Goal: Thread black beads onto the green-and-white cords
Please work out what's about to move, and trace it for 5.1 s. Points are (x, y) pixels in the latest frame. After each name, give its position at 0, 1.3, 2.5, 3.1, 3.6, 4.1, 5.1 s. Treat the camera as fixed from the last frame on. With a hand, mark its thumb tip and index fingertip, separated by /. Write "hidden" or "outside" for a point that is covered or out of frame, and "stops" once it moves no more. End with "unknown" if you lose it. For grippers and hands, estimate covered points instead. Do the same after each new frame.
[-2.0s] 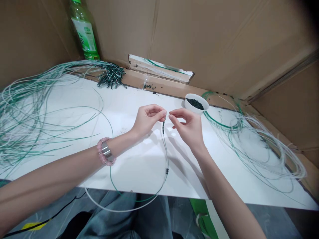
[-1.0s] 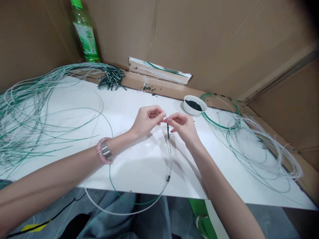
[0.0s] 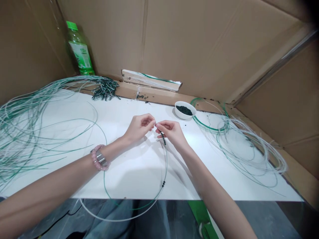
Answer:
green-and-white cord with black beads: (163, 184) (168, 170) (168, 178) (168, 178) (168, 179) (168, 178) (166, 177)
left hand: (157, 123)/(155, 126) (177, 112)/(174, 116) (159, 123)/(156, 125) (161, 126)/(158, 126) (161, 125)/(158, 126) (160, 126)/(158, 125) (159, 122)/(157, 122)
right hand: (154, 124)/(155, 128) (175, 111)/(171, 115) (159, 125)/(161, 127) (160, 125)/(163, 127) (159, 127)/(162, 128) (158, 125)/(159, 128) (157, 121)/(158, 125)

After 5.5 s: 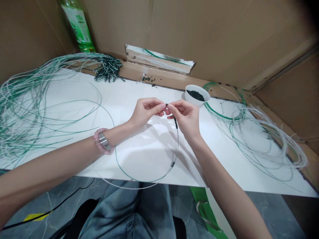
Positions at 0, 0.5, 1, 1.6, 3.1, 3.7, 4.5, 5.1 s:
green-and-white cord with black beads: (172, 164) (172, 165) (171, 164) (170, 164) (172, 171) (167, 147) (171, 153) (171, 158)
left hand: (167, 106)/(165, 110) (167, 106)/(166, 106) (167, 105)/(164, 107) (168, 106)/(165, 108) (166, 105)/(162, 109) (155, 90)/(150, 95) (155, 94)/(152, 99) (160, 100)/(157, 104)
right hand: (168, 104)/(168, 109) (166, 105)/(167, 109) (169, 104)/(170, 108) (170, 110)/(168, 112) (163, 109)/(164, 115) (161, 109)/(156, 111) (161, 110)/(161, 112) (161, 107)/(159, 114)

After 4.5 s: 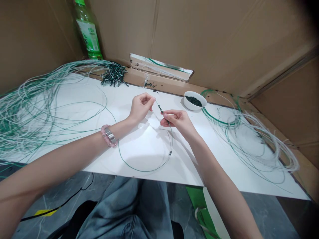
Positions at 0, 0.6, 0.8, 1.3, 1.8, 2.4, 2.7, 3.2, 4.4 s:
green-and-white cord with black beads: (170, 153) (170, 158) (169, 160) (170, 157) (168, 152) (168, 152) (168, 155) (169, 152) (159, 101)
left hand: (156, 99)/(153, 103) (161, 104)/(158, 107) (162, 105)/(159, 108) (160, 102)/(157, 105) (168, 113)/(164, 116) (170, 116)/(166, 119) (171, 117)/(167, 119) (175, 116)/(176, 123) (159, 80)/(145, 84)
right hand: (161, 113)/(161, 115) (162, 110)/(159, 117) (162, 111)/(160, 116) (163, 113)/(163, 114) (171, 106)/(171, 107) (171, 106)/(172, 107) (170, 107)/(172, 103) (175, 104)/(176, 101) (192, 98)/(184, 94)

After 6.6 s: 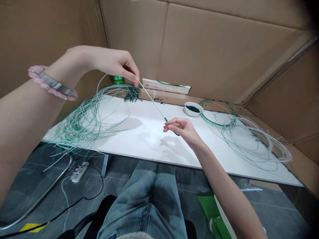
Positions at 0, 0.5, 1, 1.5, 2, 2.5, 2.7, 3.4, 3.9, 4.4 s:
green-and-white cord with black beads: (152, 100) (150, 106) (150, 107) (155, 88) (126, 87) (108, 87) (91, 93) hidden hidden hidden
left hand: (138, 82)/(137, 85) (138, 89)/(135, 91) (142, 88)/(139, 92) (124, 69)/(121, 76) unknown
right hand: (166, 127)/(166, 127) (166, 129)/(165, 128) (158, 129)/(157, 135) (187, 111)/(191, 117) unknown

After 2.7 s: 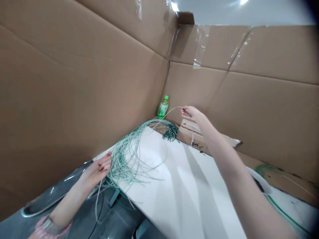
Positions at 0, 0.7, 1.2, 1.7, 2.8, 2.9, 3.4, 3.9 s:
left hand: (107, 157)/(105, 154) (118, 143)/(111, 134) (236, 187)/(233, 170) (303, 224)/(295, 210) (305, 212)/(299, 202) (318, 210)/(310, 200) (305, 217)/(298, 207) (302, 220)/(293, 210)
right hand: (179, 106)/(179, 107) (182, 121)/(182, 120) outside outside outside outside outside outside

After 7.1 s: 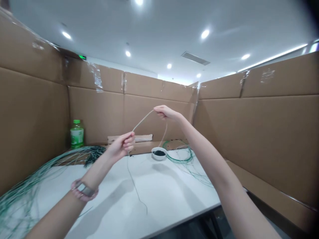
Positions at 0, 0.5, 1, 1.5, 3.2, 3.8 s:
green-and-white cord without beads: (144, 119) (156, 121) (155, 122) (153, 121) (134, 136) (112, 156)
left hand: (132, 135)/(131, 137) (136, 130)/(139, 131) (126, 127)/(129, 124) (123, 124)/(124, 122) (94, 136)/(96, 142) (59, 153)/(46, 160)
right hand: (152, 109)/(150, 112) (172, 116)/(169, 119) (176, 122)/(180, 128) (173, 122)/(178, 127) (165, 132)/(167, 139) (158, 144)/(160, 148)

